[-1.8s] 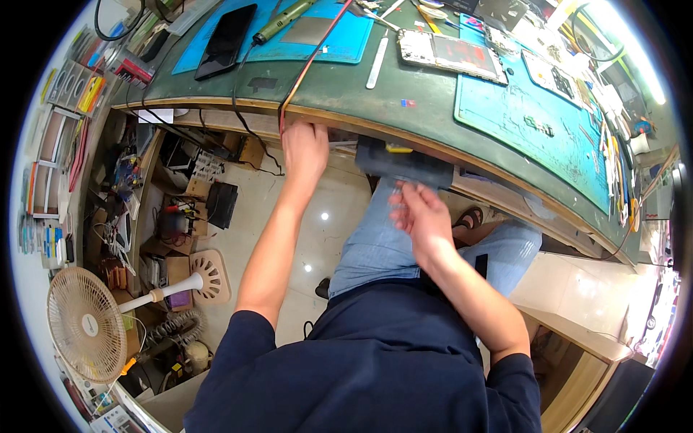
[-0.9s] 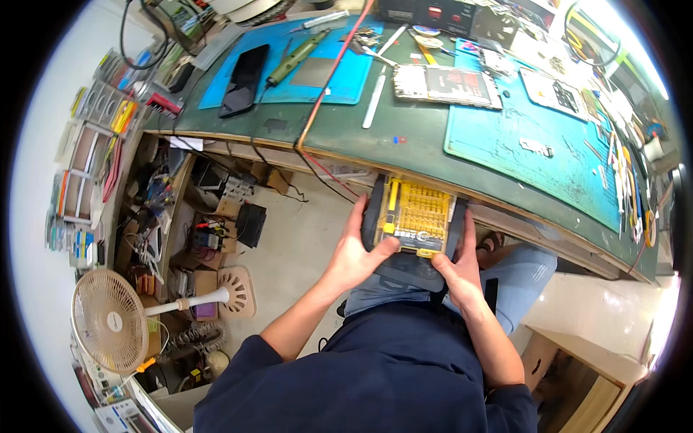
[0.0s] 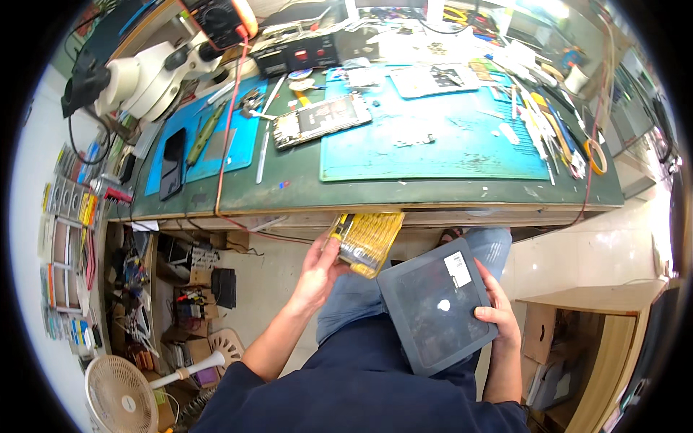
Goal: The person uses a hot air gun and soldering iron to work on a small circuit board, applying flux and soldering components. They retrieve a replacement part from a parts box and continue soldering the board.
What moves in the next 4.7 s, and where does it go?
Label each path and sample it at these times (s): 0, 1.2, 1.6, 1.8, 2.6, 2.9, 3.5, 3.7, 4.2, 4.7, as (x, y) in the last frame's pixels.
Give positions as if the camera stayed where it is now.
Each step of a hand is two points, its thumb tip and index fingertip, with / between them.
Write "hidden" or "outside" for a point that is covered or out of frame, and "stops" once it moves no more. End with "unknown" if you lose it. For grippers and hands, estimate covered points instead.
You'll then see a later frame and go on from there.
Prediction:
grey plastic parts box: (439, 306) (455, 220) (508, 175) (513, 172) (506, 169) (529, 156) (504, 143) stops
left hand: (337, 237)/(343, 225) (399, 198)/(405, 172) (467, 139)/(448, 122) (484, 153)/(472, 117) (499, 232)/(512, 197) (492, 118)/(508, 91) (454, 105)/(447, 73) (454, 109)/(447, 77) (453, 103)/(450, 69) (399, 121)/(404, 85)
right hand: (477, 312)/(470, 260) (525, 251)/(503, 266) (555, 210)/(543, 238) (554, 216)/(540, 247) (548, 219)/(530, 249) (602, 166)/(579, 168) (559, 169)/(563, 166) (559, 161)/(563, 159) (565, 166)/(572, 167) (626, 166)/(624, 163)

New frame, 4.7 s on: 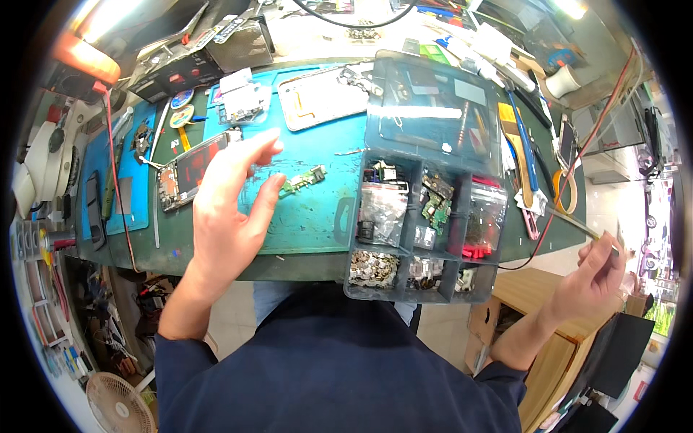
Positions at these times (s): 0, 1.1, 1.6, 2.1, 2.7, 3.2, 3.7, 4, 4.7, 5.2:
grey plastic parts box: (430, 186) (430, 186) (430, 186) (427, 180) (461, 173) (469, 178) (474, 179) (429, 187) (419, 183) (419, 183)
metal tweezers with yellow band: (579, 227) (578, 241) (590, 265) (429, 323) (497, 342) (511, 344) (507, 344) (444, 323) (506, 317) (442, 304)
left hand: (276, 179)/(276, 133) (281, 191)/(286, 162) (173, 172)/(166, 146) (223, 204)/(207, 139) (288, 201)/(297, 171) (356, 204)/(365, 190) (407, 184)/(402, 174) (309, 167)/(304, 162) (275, 141)/(278, 132) (269, 138)/(268, 128)
right hand: (597, 238)/(597, 232) (584, 238)/(582, 227) (602, 275)/(597, 252) (430, 302)/(424, 285) (480, 299)/(484, 286) (496, 300)/(503, 287) (492, 302)/(493, 288) (442, 306)/(413, 286) (560, 364)/(490, 304) (414, 320)/(423, 289)

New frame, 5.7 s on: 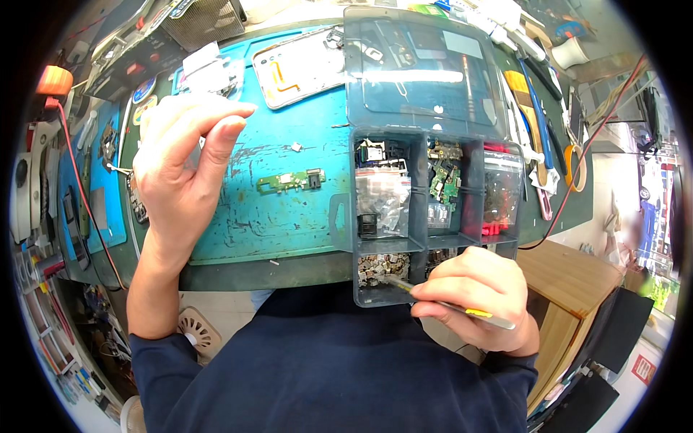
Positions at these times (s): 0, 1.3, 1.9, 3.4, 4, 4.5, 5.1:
metal tweezers with yellow band: (449, 303) (443, 301) (447, 306) (442, 323) (438, 317) (434, 335) (421, 361)
left hand: (243, 121)/(241, 109) (247, 121)/(245, 110) (251, 120)/(250, 107) (330, 256)/(349, 233) (305, 213)/(320, 196) (346, 307)/(362, 275) (351, 330)/(357, 314)
right hand: (413, 312)/(424, 288) (404, 309)/(413, 285) (410, 319)/(420, 293) (425, 318)/(427, 312) (409, 314)/(420, 299) (410, 334)/(416, 326) (403, 354)/(398, 357)

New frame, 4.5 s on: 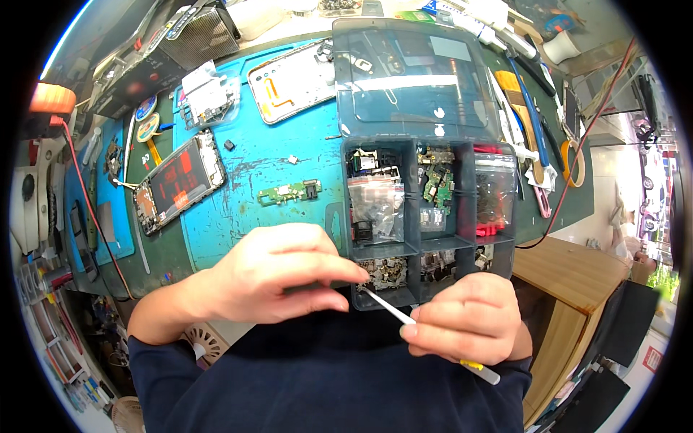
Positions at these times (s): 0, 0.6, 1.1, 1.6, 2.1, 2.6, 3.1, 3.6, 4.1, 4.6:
metal tweezers with yellow band: (431, 337) (419, 362) (475, 324) (457, 302) (453, 292) (458, 306) (464, 301) (454, 302) (491, 249) (449, 241)
tiny silver charging port: hidden hidden hidden hidden hidden hidden hidden hidden (412, 264) (360, 261)
left hand: (345, 311)/(359, 280) (351, 333)/(355, 318) (312, 297)/(298, 273) (303, 241)/(313, 229) (123, 193)/(113, 141) (141, 182)/(139, 124) (143, 190)/(142, 128) (149, 183)/(151, 123) (189, 183)/(181, 135) (343, 273)/(357, 250)
right hand: (408, 336)/(412, 327) (402, 356)/(396, 358) (439, 340)/(450, 314) (415, 295)/(427, 276) (413, 291)/(424, 270) (420, 295)/(432, 278) (423, 295)/(436, 275) (415, 292)/(425, 273) (502, 236)/(481, 239) (453, 231)/(429, 228)

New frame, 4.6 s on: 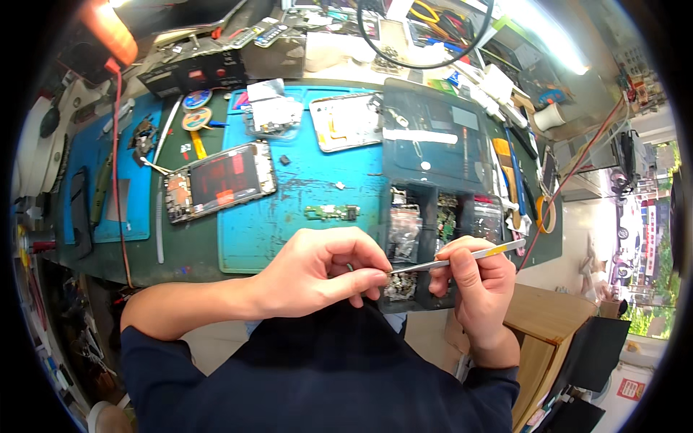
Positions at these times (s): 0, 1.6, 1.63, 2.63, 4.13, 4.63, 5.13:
grey plastic parts box: (439, 200) (444, 200) (447, 202) (456, 262) (274, 350) (236, 284) hidden
metal tweezers with yellow band: (457, 259) (520, 147) (527, 149) hidden (333, 385) (327, 344) (434, 244)
tiny silver charging port: (389, 272) (323, 203) stops
left hand: (373, 281)/(385, 263) (377, 294)/(384, 260) (376, 293)/(383, 259) (390, 301)/(383, 226) (250, 388)/(221, 359) (226, 305)/(225, 291) (231, 259)/(246, 261)
right hand: (461, 250)/(442, 250) (494, 155)/(494, 150) (500, 156)/(500, 150) (524, 271)/(531, 253) (336, 365)/(331, 332) (322, 321)/(323, 301) (440, 231)/(441, 216)

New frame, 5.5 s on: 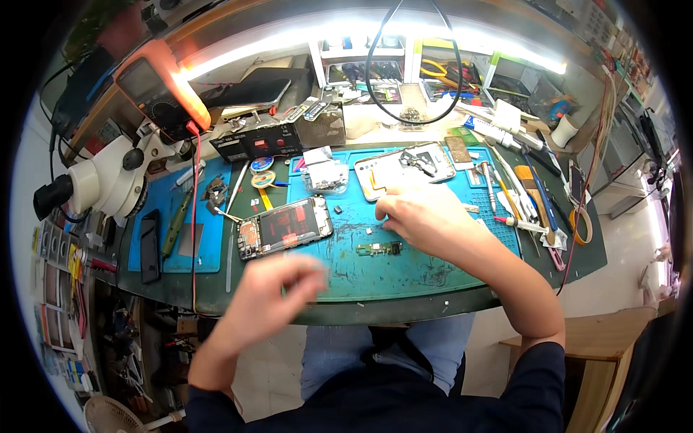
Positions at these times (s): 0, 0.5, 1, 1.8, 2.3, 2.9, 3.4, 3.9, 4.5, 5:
small green circuit board: (379, 249) (379, 249) (379, 249) (379, 249) (371, 247) (401, 208) (401, 203) (397, 241) stops
left hand: (319, 283)/(324, 270) (364, 222)/(368, 201) (361, 230)/(363, 204) (359, 231)/(359, 213) (365, 236)/(365, 227) (347, 217)/(349, 212) (358, 265)/(364, 256) (356, 248)/(362, 240) (396, 267)/(413, 251) (182, 134)/(168, 121)
right hand: (389, 228)/(392, 221) (369, 216)/(374, 204) (374, 219)/(367, 216) (373, 226)/(370, 208) (394, 246)/(398, 235) (417, 220)/(421, 207) (416, 216)/(415, 202) (406, 214)/(402, 205) outside outside

